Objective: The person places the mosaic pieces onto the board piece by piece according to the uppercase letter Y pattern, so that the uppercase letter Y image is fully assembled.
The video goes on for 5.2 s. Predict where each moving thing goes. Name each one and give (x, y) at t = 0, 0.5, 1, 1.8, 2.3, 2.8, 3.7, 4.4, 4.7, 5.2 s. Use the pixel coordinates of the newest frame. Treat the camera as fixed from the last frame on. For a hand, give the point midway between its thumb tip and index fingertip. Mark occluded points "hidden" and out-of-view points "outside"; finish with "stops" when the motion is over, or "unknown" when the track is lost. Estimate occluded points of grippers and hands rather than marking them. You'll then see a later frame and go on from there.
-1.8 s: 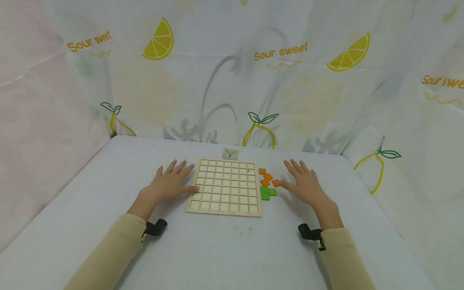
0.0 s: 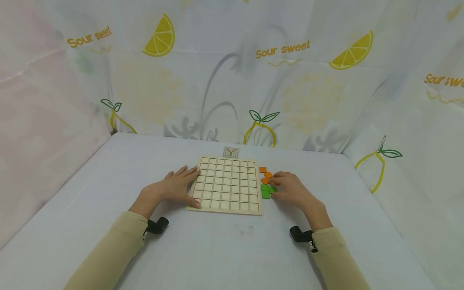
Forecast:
green square mosaic tile: (273, 189) (274, 189) (273, 189) (274, 187) (269, 185) (264, 183) (253, 184) (243, 188) (239, 189) (232, 192)
right hand: (267, 190) (267, 190) (267, 190) (266, 190) (263, 186) (257, 185) (246, 186) (236, 190) (233, 193) (225, 195)

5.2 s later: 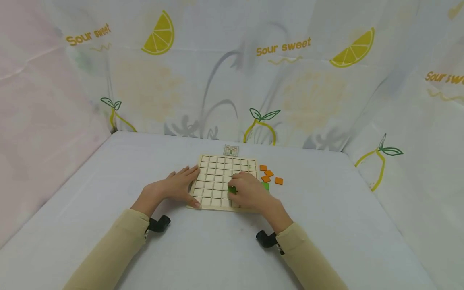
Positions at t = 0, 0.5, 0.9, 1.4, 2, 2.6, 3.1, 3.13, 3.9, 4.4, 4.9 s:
right hand: (226, 193) (222, 194) (221, 195) (221, 195) (220, 195) (223, 195) (225, 195) (226, 195) (236, 187) (246, 183) (253, 182)

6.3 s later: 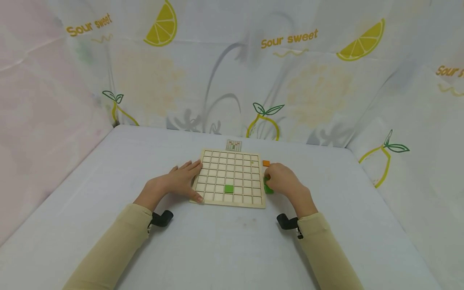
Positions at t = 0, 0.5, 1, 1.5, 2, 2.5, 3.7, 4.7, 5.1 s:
green square mosaic tile: (267, 183) (267, 182) (267, 183) (267, 180) (267, 179) (266, 178) (254, 172) (247, 173) (241, 174)
right hand: (265, 184) (266, 185) (266, 186) (265, 186) (265, 186) (262, 182) (249, 175) (242, 176) (235, 176)

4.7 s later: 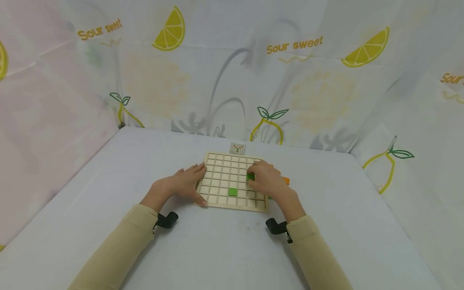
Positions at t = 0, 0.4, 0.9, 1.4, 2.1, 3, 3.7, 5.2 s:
green square mosaic tile: (251, 176) (245, 177) (239, 178) (235, 181) stops
right hand: (246, 179) (239, 179) (232, 182) (229, 182) (228, 183) (229, 184) (232, 182) (251, 181)

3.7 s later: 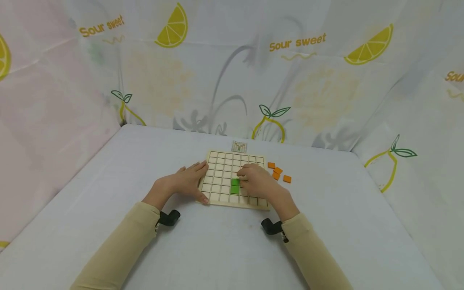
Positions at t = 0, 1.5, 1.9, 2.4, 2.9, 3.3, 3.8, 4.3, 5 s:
right hand: (234, 180) (252, 179) (255, 179) (261, 181) (268, 189) (270, 190) (270, 193) stops

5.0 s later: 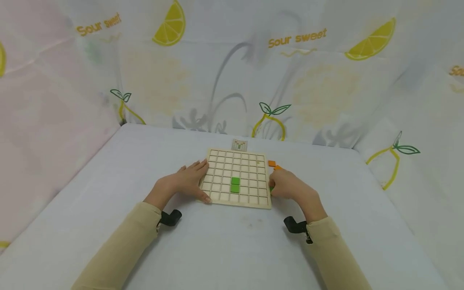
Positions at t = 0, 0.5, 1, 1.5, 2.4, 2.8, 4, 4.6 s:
green square mosaic tile: (273, 189) (272, 188) (273, 188) (271, 185) (263, 178) (260, 175) (248, 174) (242, 172)
right hand: (273, 192) (272, 194) (270, 194) (268, 189) (257, 180) (255, 179) (241, 176) (235, 175)

